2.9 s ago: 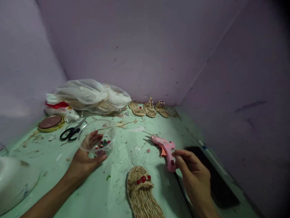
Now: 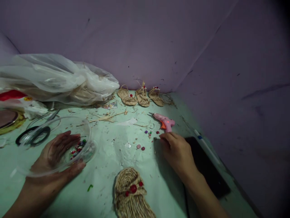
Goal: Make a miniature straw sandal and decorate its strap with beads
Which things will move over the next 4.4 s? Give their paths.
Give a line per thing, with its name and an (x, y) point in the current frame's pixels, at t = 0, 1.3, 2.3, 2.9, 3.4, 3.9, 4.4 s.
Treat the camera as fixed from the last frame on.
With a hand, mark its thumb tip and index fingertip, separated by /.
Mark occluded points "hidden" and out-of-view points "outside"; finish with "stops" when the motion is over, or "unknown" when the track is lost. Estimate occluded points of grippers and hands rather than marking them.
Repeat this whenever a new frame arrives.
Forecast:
clear plastic bead container: (60, 147) (63, 149) (66, 146) (63, 147) (67, 144) (78, 152) hidden
left hand: (84, 161)/(70, 135) (84, 161)/(71, 136) (85, 161)/(72, 134) (85, 161)/(72, 135) (84, 160)/(72, 135) (90, 169)/(81, 138) unknown
right hand: (164, 140)/(159, 139) (146, 133)/(149, 135) (154, 132)/(153, 137) (132, 144)/(136, 146) (162, 125)/(160, 139) (149, 77)/(149, 120) (63, 159)/(66, 162)

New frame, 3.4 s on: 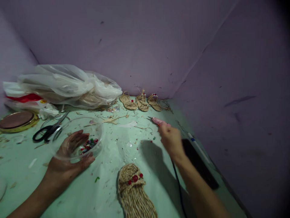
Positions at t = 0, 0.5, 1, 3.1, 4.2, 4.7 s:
clear plastic bead container: (79, 140) (88, 147) hidden (72, 152) (86, 137) (86, 137)
small pale pink bead: hidden hidden hidden hidden (154, 145) (150, 177)
left hand: (93, 154)/(82, 133) (98, 162)/(90, 136) unknown
right hand: (159, 126)/(158, 138) (150, 90)/(149, 117) (85, 147)/(85, 150) (100, 148)/(94, 138) (152, 146)/(151, 144) (151, 184)/(152, 173)

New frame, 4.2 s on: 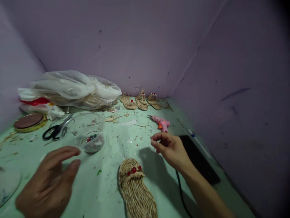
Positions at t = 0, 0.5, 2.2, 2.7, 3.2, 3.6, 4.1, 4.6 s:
pink hot glue gun: (162, 123) (162, 123) (160, 123) (177, 142) (162, 168) (159, 169) (189, 175) (179, 175)
small pale pink bead: (152, 140) (146, 166) (108, 165) (111, 167) (112, 172) (113, 172) (115, 168) (117, 168)
left hand: (76, 158)/(75, 152) (147, 164)/(146, 167) (108, 168)/(108, 167) (114, 168)/(112, 169) (115, 172)/(113, 175) (115, 173)/(113, 175) (117, 170)/(115, 170) (120, 170)/(117, 172)
right hand: (150, 141)/(150, 140) (145, 171)/(148, 163) (156, 128)/(160, 132) (179, 157)/(164, 150) (163, 188)/(153, 182) (160, 187)/(153, 181) (191, 192)/(188, 197) (180, 191)/(173, 187)

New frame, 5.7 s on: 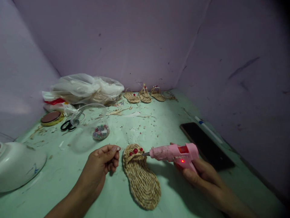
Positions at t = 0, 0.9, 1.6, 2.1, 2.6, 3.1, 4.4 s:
pink hot glue gun: (180, 155) hidden (170, 120) stops
woven straw sandal with red beads: (141, 177) (141, 177) (143, 181) (146, 183) (146, 183) (147, 183) (144, 177)
small pale pink bead: (119, 148) (119, 149) (133, 155) (133, 160) (132, 158) (133, 158) hidden
left hand: (121, 149)/(120, 152) (122, 149)/(120, 155) (132, 153)/(138, 155) (130, 158)/(136, 160) (127, 156)/(133, 158) (127, 157)/(136, 156) (129, 153)/(131, 152)

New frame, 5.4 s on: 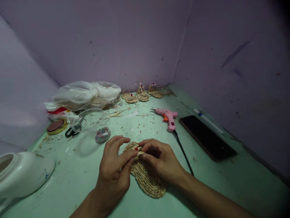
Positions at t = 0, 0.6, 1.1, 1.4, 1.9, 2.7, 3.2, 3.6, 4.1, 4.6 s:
small pale pink bead: hidden hidden hidden hidden hidden hidden hidden (141, 129) (122, 164) (113, 151)
left hand: (130, 156)/(138, 153) (126, 154)/(134, 148) (128, 156)/(137, 150) (130, 158)/(140, 150) (130, 158)/(140, 151) (111, 146)/(109, 137) (111, 149)/(113, 140) (117, 151)/(121, 155) (123, 162)/(125, 169) (114, 152)/(115, 155)
right hand: (143, 156)/(142, 154) (143, 156)/(143, 154) (143, 155)/(143, 153) (143, 155)/(144, 154) (143, 155)/(144, 154) (166, 116)/(166, 120) (156, 119)/(154, 122) (138, 130)/(138, 130) (122, 168)/(118, 163) (165, 124)/(169, 129)

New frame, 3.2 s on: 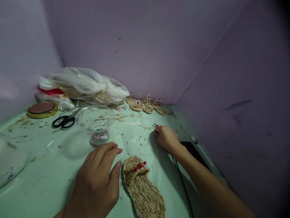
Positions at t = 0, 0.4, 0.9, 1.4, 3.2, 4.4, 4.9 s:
pink hot glue gun: (168, 134) (168, 134) (168, 134) (168, 134) (183, 177) hidden (171, 135)
small pale pink bead: hidden (153, 145) (136, 187) (127, 166) (124, 163) (126, 163) (141, 172)
left hand: (118, 160)/(122, 150) (130, 168)/(131, 172) (141, 185)/(136, 193) (131, 169)/(126, 171) (126, 163)/(122, 168) (129, 164)/(127, 169) (138, 174)/(145, 173)
right hand: (158, 135)/(155, 138) (151, 146)/(149, 144) (136, 192)/(133, 185) (166, 143)/(170, 149) (184, 202)/(176, 187) unknown

